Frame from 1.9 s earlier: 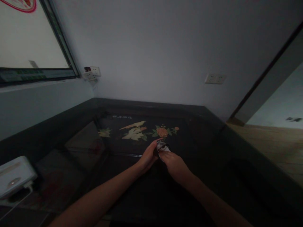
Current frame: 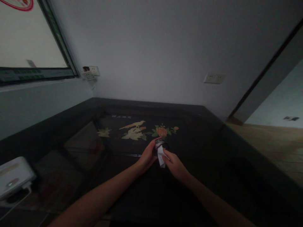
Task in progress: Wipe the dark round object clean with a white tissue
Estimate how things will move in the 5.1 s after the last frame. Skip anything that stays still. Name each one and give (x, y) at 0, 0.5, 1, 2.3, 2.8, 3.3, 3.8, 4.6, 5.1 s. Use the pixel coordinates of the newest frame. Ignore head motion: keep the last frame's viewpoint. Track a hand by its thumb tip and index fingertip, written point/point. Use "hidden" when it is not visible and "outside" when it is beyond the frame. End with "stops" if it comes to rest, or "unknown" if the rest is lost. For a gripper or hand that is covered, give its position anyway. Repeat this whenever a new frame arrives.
white tissue: (161, 156) (165, 151) (163, 152) (163, 154) (163, 150) (168, 148) (163, 152) (171, 148) (165, 153)
left hand: (156, 141)/(161, 139) (157, 142)/(161, 139) (156, 141)/(160, 138) (156, 141)/(160, 138) (157, 142)/(161, 140) (162, 148)/(164, 141) (156, 141)/(163, 144) (158, 140)/(162, 142) (159, 143)/(162, 139)
right hand: (161, 157)/(156, 157) (165, 159)/(156, 156) (162, 153)/(158, 147) (161, 154)/(157, 153) (166, 157)/(157, 156) (167, 149)/(162, 148) (163, 153)/(158, 152) (166, 157)/(158, 149) (164, 155)/(159, 153)

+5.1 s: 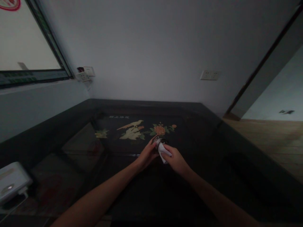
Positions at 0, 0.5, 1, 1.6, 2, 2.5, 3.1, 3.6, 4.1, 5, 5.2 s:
white tissue: (163, 151) (161, 151) (166, 145) (162, 148) stops
right hand: (161, 153)/(157, 152) (158, 155)/(154, 148) (162, 156)/(158, 148) (160, 152)/(157, 145) (161, 159)/(154, 153) (162, 159)/(154, 156) (160, 159)/(154, 156) (162, 157)/(154, 151) (162, 149)/(157, 143) (163, 156)/(154, 155) (160, 152)/(156, 148)

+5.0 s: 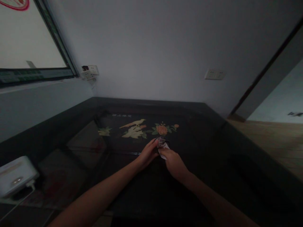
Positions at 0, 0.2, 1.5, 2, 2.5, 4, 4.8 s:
right hand: (164, 155)/(156, 154) (162, 151)/(158, 148) (163, 149)/(160, 144) (163, 156)/(157, 156) (165, 157)/(157, 157) (163, 152)/(159, 145) (165, 155)/(157, 152)

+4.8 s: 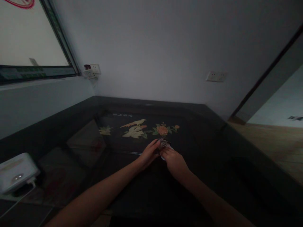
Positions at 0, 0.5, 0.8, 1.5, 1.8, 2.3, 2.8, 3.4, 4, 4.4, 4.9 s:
white tissue: (166, 150) (164, 150) (162, 155) (163, 156) (164, 149) (165, 150) (164, 156) (162, 154) (164, 156) (165, 150) (166, 150)
right hand: (165, 156)/(157, 152) (165, 149)/(160, 143) (162, 155)/(158, 156) (163, 156)/(157, 156) (164, 149)/(159, 144) (165, 156)/(157, 153) (163, 156)/(158, 159) (163, 155)/(159, 157) (163, 156)/(157, 157) (164, 149)/(161, 145) (164, 155)/(157, 152)

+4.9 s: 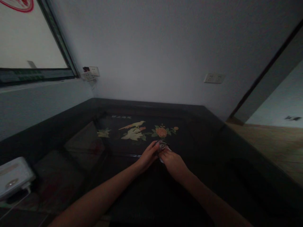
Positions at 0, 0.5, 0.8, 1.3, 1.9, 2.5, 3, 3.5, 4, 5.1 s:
white tissue: (165, 152) (162, 157) (163, 152) (165, 152) (165, 149) (163, 145) (163, 144) (165, 146) (164, 144) (162, 144)
left hand: (160, 144)/(161, 143) (159, 144)/(160, 142) (158, 143)/(160, 143) (160, 145)/(162, 143) (159, 144)/(160, 142) (155, 141)/(160, 141) (154, 140)/(163, 141) (156, 141)/(161, 141) (156, 141)/(160, 141) (154, 140)/(160, 140)
right hand: (163, 158)/(156, 154) (161, 156)/(157, 157) (163, 152)/(157, 146) (163, 158)/(156, 155) (163, 159)/(157, 152) (159, 158)/(155, 145) (160, 154)/(156, 145) (161, 155)/(160, 146) (160, 155)/(157, 146) (158, 157)/(154, 146)

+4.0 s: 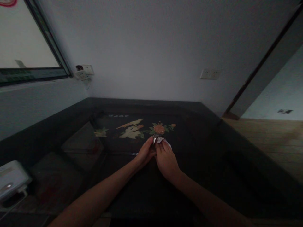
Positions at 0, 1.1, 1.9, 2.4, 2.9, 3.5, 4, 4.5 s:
white tissue: (162, 141) (159, 141) (158, 142) (159, 146) (162, 144) (164, 144) (163, 143) (160, 145)
right hand: (158, 152)/(155, 143) (156, 154)/(151, 143) (156, 153)/(151, 149) (158, 154)/(159, 156) (158, 154)/(156, 146) (159, 155)/(157, 144) (158, 152)/(155, 142) (156, 154)/(154, 154)

